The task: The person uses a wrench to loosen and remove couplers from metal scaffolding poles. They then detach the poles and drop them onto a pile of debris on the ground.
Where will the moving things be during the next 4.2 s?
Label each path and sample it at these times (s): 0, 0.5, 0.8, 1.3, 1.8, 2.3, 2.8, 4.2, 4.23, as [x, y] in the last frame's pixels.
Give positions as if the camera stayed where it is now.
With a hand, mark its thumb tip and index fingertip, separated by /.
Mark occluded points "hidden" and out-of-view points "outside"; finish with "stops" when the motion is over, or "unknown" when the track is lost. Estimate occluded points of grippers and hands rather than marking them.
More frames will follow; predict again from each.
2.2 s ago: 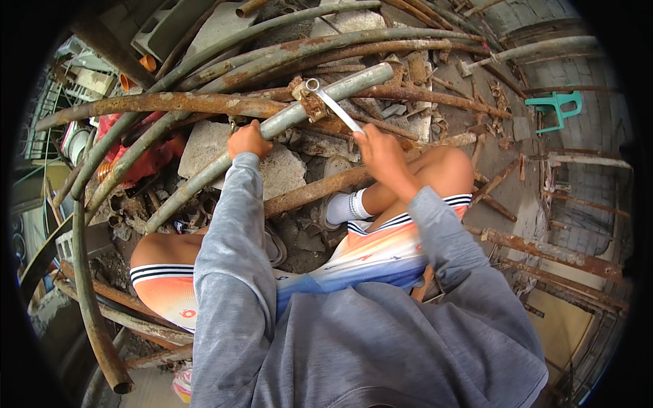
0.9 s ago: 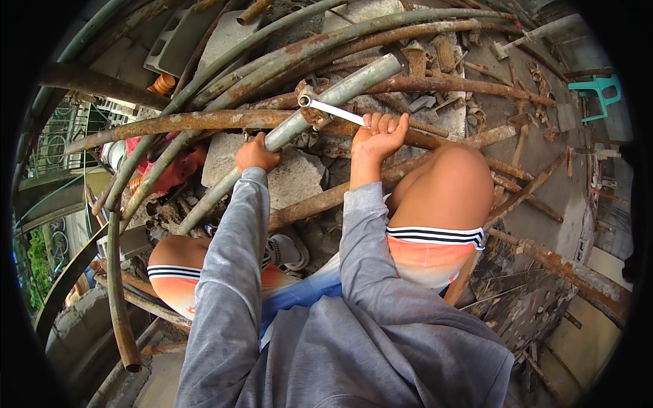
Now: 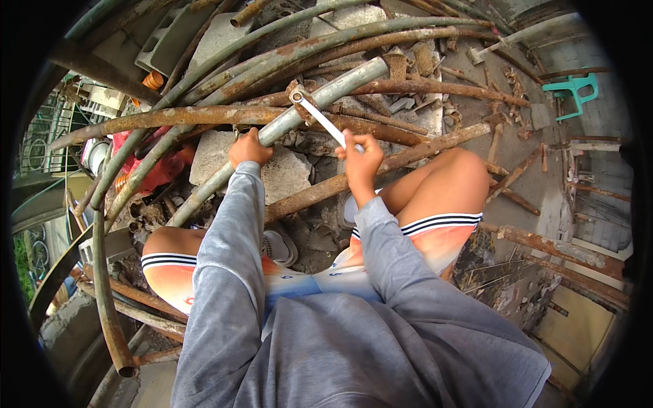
silver combination wrench: [326, 123] [317, 118] [322, 115] [317, 123] [319, 119] [338, 108] [334, 98] [313, 66] [312, 66]
short grey pipe with rusty coupler: [273, 132] [273, 130] [272, 132] [270, 133] [277, 132] [264, 141] [261, 139] [285, 116] [284, 115]
left hand: [270, 148]/[257, 137] [272, 145]/[261, 134] [272, 147]/[261, 137] [270, 147]/[259, 137] [265, 150]/[255, 139] [275, 148]/[265, 134] [275, 141]/[265, 130] [289, 137]/[273, 132] [289, 137]/[273, 131]
right hand: [344, 133]/[347, 141] [327, 141]/[328, 124] [331, 128]/[338, 126] [321, 138]/[320, 147] [327, 132]/[336, 144] [354, 114]/[354, 126] [354, 106]/[350, 104] [340, 29]/[339, 51] [338, 28]/[337, 50]

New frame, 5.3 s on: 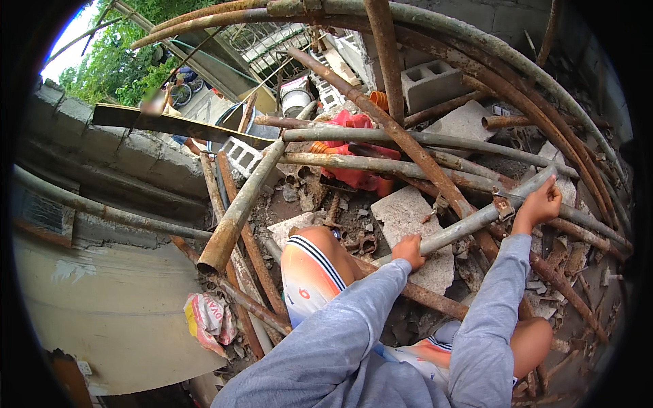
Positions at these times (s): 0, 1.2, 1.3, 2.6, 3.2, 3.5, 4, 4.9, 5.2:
silver combination wrench: [520, 198] [513, 188] [516, 188] [518, 197] [521, 196] [522, 197] [521, 200] [518, 230] [533, 231]
short grey pipe with rusty coupler: [465, 226] [462, 230] [465, 230] [480, 222] [476, 228] [476, 225] [477, 227] [475, 235] [449, 221]
left hand: [426, 256]/[421, 241] [427, 263]/[421, 250] [426, 263]/[421, 249] [472, 238]/[468, 228] [472, 239]/[469, 228] [471, 240]/[468, 228] [470, 240]/[465, 230] [460, 249]/[459, 236] [456, 234]/[456, 223]
right hand: [551, 173]/[544, 185] [536, 152]/[534, 168] [536, 153]/[535, 170] [520, 205]/[537, 208] [524, 203]/[542, 204] [524, 202]/[541, 205] [524, 205]/[540, 208] [523, 252]/[527, 243] [530, 254]/[535, 250]

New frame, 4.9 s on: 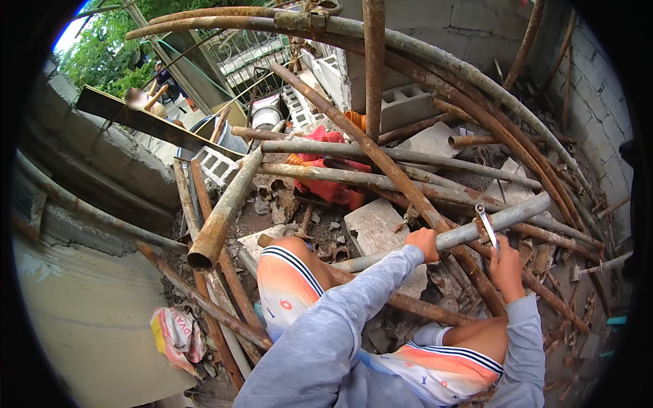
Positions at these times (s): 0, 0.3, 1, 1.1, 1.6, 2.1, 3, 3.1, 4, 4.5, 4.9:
silver combination wrench: [489, 230] [503, 229] [468, 252] [465, 251] [469, 257] [481, 252] [479, 238] [476, 239] [474, 227] [471, 227] [473, 234]
short grey pipe with rusty coupler: [447, 240] [423, 228] [401, 245] [406, 245] [411, 249] [400, 251] [397, 252] [396, 252] [429, 255] [427, 253] [431, 262]
left hand: [433, 253]/[431, 243] [430, 239]/[430, 229] [400, 255]/[401, 243] [399, 256]/[400, 243] [409, 259]/[410, 242] [425, 260]/[424, 247] [421, 262]/[421, 252] [421, 262]/[421, 251] [424, 263]/[423, 250] [422, 264]/[421, 249] [423, 271]/[421, 258]
right hand: [495, 249]/[498, 241] [502, 249]/[506, 245] [478, 273]/[477, 253] [475, 272]/[474, 252] [481, 274]/[478, 260] [497, 260]/[506, 253] [511, 215]/[507, 214] [512, 213]/[507, 213] [499, 189]/[499, 202] [501, 188]/[497, 199] [511, 209]/[501, 211]

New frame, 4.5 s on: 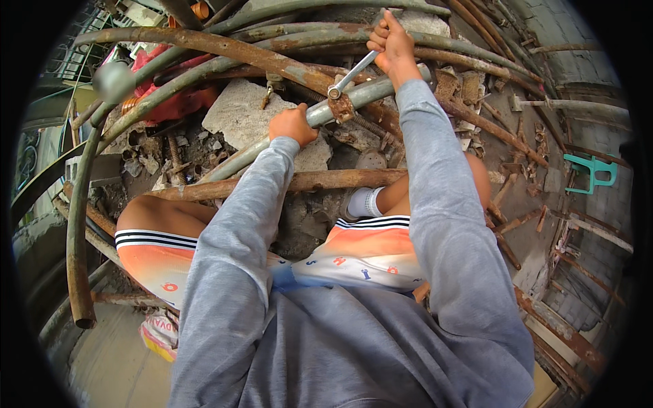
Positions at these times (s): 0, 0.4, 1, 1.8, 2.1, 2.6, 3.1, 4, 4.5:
silver combination wrench: [360, 66] [363, 74] [376, 70] [368, 71] [372, 73] [406, 101] hidden hidden hidden
short grey pipe with rusty coupler: [313, 116] [321, 129] [319, 142] [334, 142] [353, 126] stops
left hand: [314, 129]/[306, 112] [319, 137]/[310, 124] [315, 148]/[302, 135] [320, 151]/[311, 137] [316, 115]/[313, 99] [408, 86]/[396, 98] [428, 102]/[413, 118] [350, 97]/[331, 99] [308, 125]/[298, 131]
right hand: [388, 10]/[386, 24] [412, 32]/[396, 37] [405, 50]/[389, 51] [387, 45]/[384, 68] [385, 49]/[383, 72] [421, 74]/[425, 86] [410, 98]/[412, 104] [414, 103]/[416, 109] [392, 102]/[397, 110]

